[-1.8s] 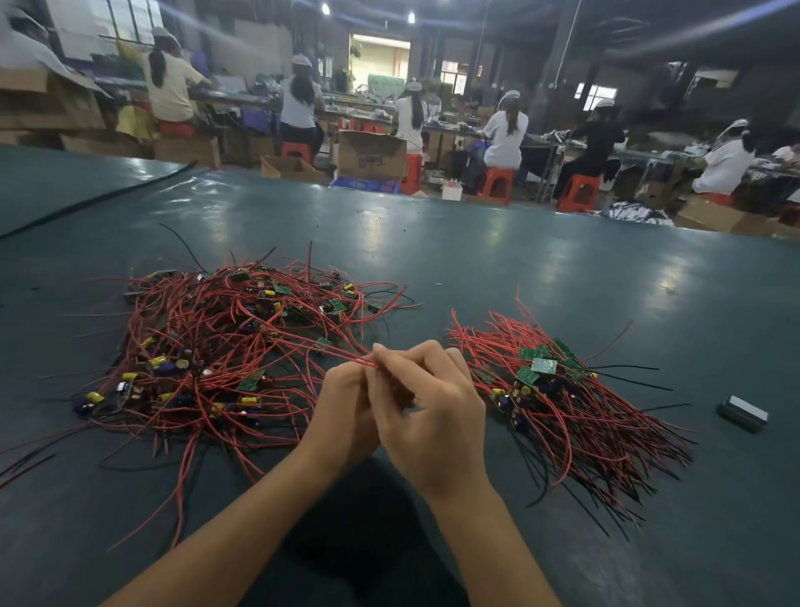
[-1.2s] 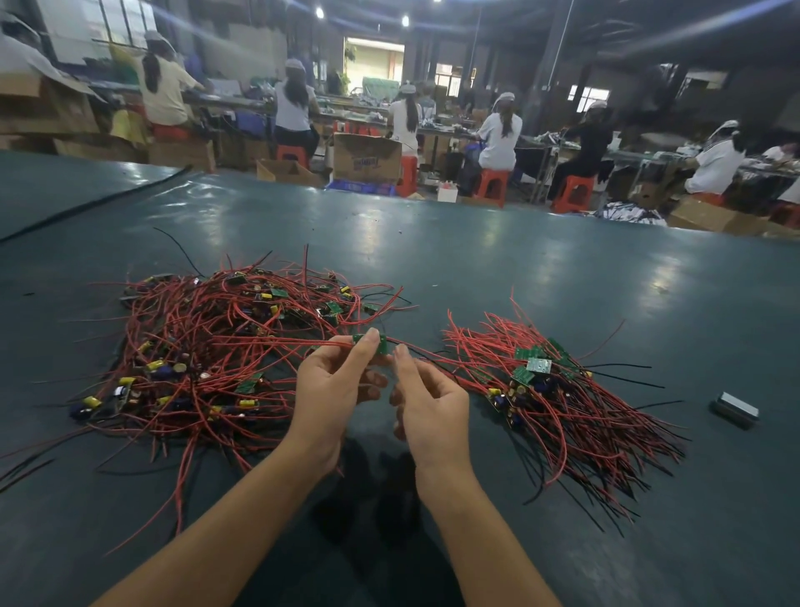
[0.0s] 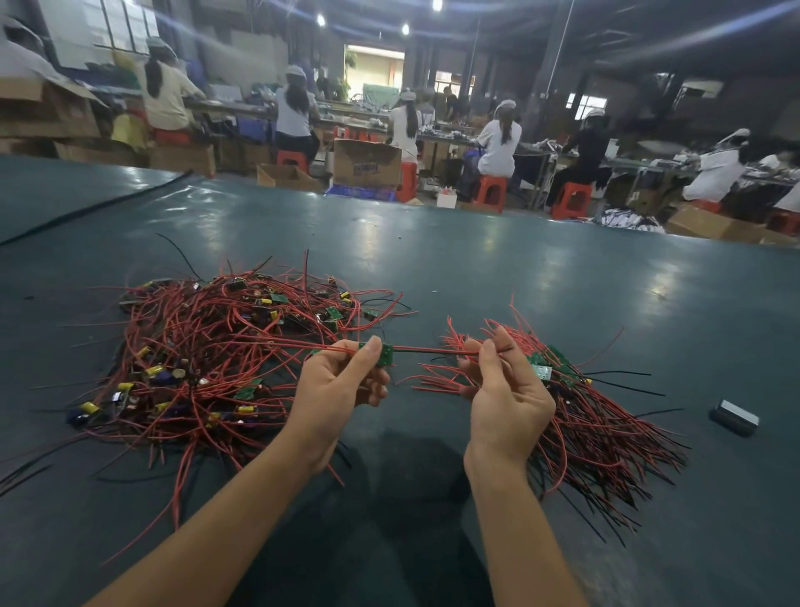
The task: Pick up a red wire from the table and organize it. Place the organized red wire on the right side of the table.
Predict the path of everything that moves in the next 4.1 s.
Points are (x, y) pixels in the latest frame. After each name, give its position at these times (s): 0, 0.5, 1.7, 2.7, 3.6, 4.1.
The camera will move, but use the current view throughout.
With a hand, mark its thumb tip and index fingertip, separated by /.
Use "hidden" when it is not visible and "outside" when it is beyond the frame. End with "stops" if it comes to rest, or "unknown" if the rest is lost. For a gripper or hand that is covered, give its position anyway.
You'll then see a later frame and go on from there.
small green circuit board with red and black wires: (379, 354) (395, 364) (382, 345) (540, 363) (537, 387) (537, 387)
small green circuit board with thin red wires: hidden hidden hidden (319, 350) (401, 359) (427, 358)
left hand: (381, 341)/(383, 365) (396, 354)/(402, 373) (385, 347)/(391, 336) (351, 375)/(345, 339) (383, 367)/(390, 356) (396, 373)/(403, 368)
right hand: (486, 345)/(489, 331) (421, 344)/(400, 367) (417, 348)/(423, 362) (542, 384)/(541, 356) (405, 357)/(390, 374) (439, 345)/(432, 354)

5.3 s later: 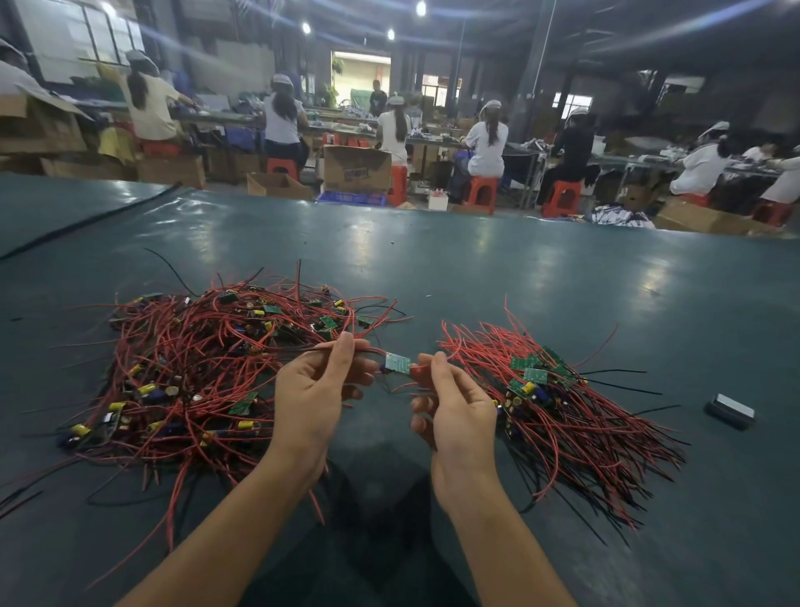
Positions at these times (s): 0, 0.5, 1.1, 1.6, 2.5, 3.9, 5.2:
small green circuit board with thin red wires: (398, 363) (373, 372) (387, 364) (434, 333) (469, 292) stops
small green circuit board with red and black wires: hidden hidden hidden hidden hidden (334, 378) (385, 372)
left hand: (349, 335)/(370, 345) (327, 337)/(350, 347) (357, 345)/(378, 356) (329, 347)/(379, 375) (305, 380)/(301, 342) (354, 402)/(356, 371) (377, 352)/(390, 381)
right hand: (430, 354)/(410, 363) (405, 365)/(405, 348) (400, 369)/(402, 343) (439, 322)/(427, 335) (418, 379)/(410, 358) (389, 390)/(383, 381) (392, 370)/(388, 370)

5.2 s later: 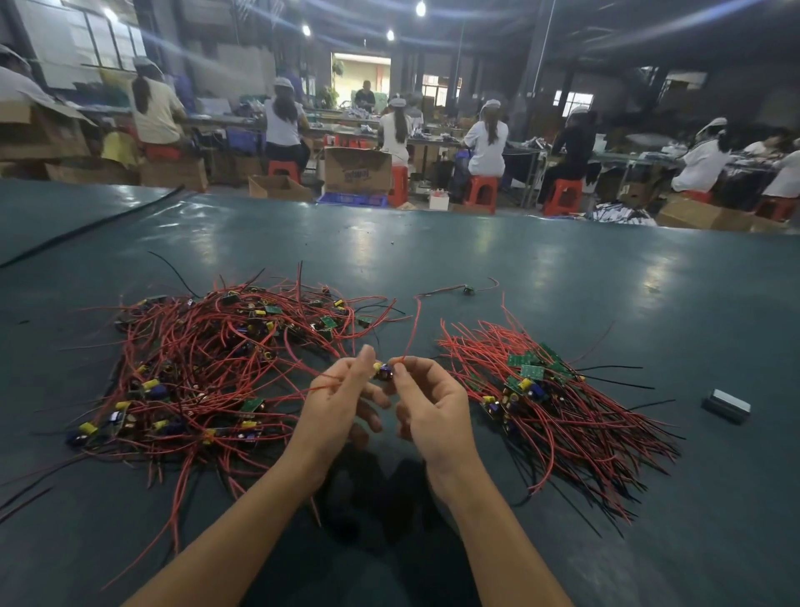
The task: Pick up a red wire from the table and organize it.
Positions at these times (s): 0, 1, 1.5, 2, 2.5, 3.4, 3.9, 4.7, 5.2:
small green circuit board with red and black wires: (384, 370) (396, 381) (393, 381) (370, 377) (371, 377) (381, 375) (383, 382) (358, 371) (354, 349)
left hand: (376, 350)/(389, 379) (396, 373)/(399, 372) (399, 368)/(391, 383) (375, 351)/(392, 388) (377, 351)/(390, 391) (382, 354)/(395, 387) (391, 361)/(395, 400) (363, 343)/(372, 381) (362, 345)/(376, 357)
right hand: (391, 368)/(387, 368) (409, 355)/(383, 395) (400, 357)/(380, 388) (419, 353)/(399, 358) (452, 358)/(453, 342) (387, 358)/(368, 390) (411, 358)/(396, 365) (461, 348)/(452, 349) (466, 344)/(456, 340)

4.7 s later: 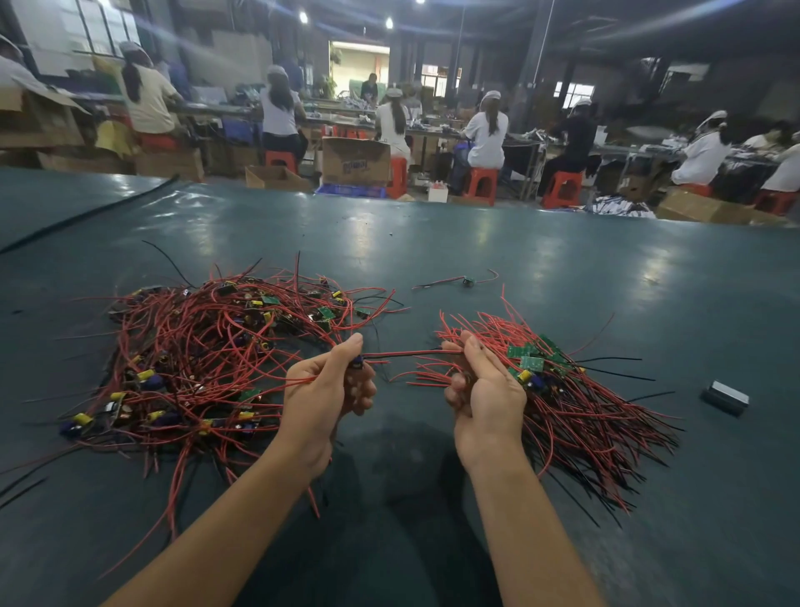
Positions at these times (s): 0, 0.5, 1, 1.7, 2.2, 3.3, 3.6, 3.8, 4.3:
small green circuit board with red and black wires: (356, 360) (353, 338) (348, 319) (394, 356) (380, 370) (357, 359) (361, 362) (370, 361) (377, 371)
left hand: (361, 332)/(370, 371) (361, 334)/(374, 346) (346, 320)/(374, 325) (376, 360)/(407, 372) (379, 349)/(396, 390) (361, 340)/(351, 391) (366, 341)/(357, 394) (374, 342)/(379, 398) (391, 354)/(384, 408)
right hand: (460, 338)/(452, 339) (466, 334)/(456, 330) (435, 331)/(395, 350) (396, 350)/(389, 363) (374, 358)/(369, 366) (454, 341)/(466, 339) (456, 337)/(465, 334) (398, 344)/(389, 355) (403, 346)/(401, 356)

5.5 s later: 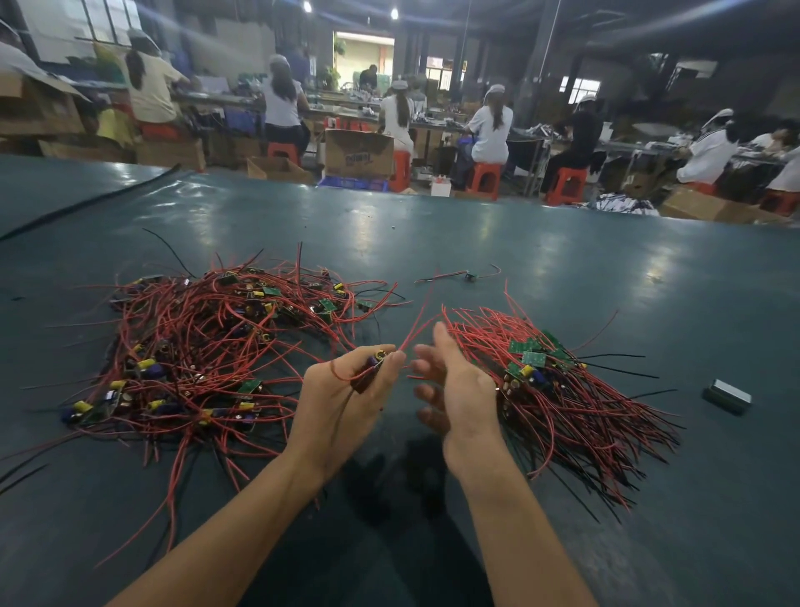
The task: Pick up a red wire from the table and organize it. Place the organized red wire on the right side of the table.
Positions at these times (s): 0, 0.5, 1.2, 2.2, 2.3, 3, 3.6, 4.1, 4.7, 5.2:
small green circuit board with red and black wires: (372, 364) (431, 345) (531, 355) (524, 369) stops
small green circuit board with red and black wires: hidden hidden hidden hidden hidden (293, 321) (299, 328) (374, 348) (367, 369) (395, 352)
left hand: (401, 353)/(404, 354) (394, 371)/(388, 318) (370, 371)/(373, 366) (291, 324)/(272, 294) (294, 327)/(268, 293) (305, 318)/(289, 308) (334, 330)/(310, 311) (380, 358)/(367, 337) (385, 373)/(369, 369) (353, 335)/(373, 352)
right hand: (430, 325)/(410, 353) (437, 326)/(423, 347) (508, 333)/(541, 317) (395, 371)/(392, 358) (394, 372)/(392, 358) (394, 375)/(392, 363) (393, 372)/(392, 362) (390, 362)/(371, 357) (416, 348)/(410, 355) (450, 336)/(439, 341)

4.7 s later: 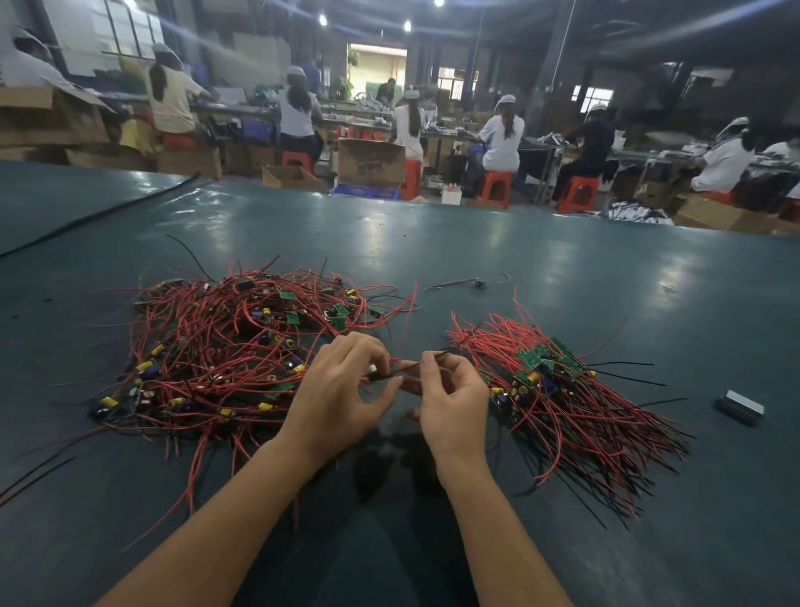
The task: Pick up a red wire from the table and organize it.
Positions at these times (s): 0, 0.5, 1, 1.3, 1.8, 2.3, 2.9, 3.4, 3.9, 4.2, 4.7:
small green circuit board with red and black wires: (379, 373) (407, 357) (402, 360) (434, 345) (402, 353) (401, 363) (404, 369) (396, 371) (375, 363) (369, 361) (369, 360)
left hand: (397, 377)/(381, 372) (366, 340)/(384, 356) (359, 335)/(385, 348) (360, 340)/(375, 346) (369, 334)/(384, 336) (402, 352)/(405, 365) (404, 366)/(403, 366) (402, 353)/(414, 374) (380, 358)/(390, 376) (374, 355)/(385, 373) (375, 354)/(384, 369)
right hand: (427, 353)/(421, 360) (460, 342)/(450, 347) (402, 350)/(399, 361) (432, 339)/(435, 345) (410, 347)/(407, 350) (406, 350)/(400, 360) (404, 350)/(394, 365) (397, 357)/(382, 376) (430, 348)/(419, 360) (434, 345)/(427, 350) (460, 352)/(435, 354)

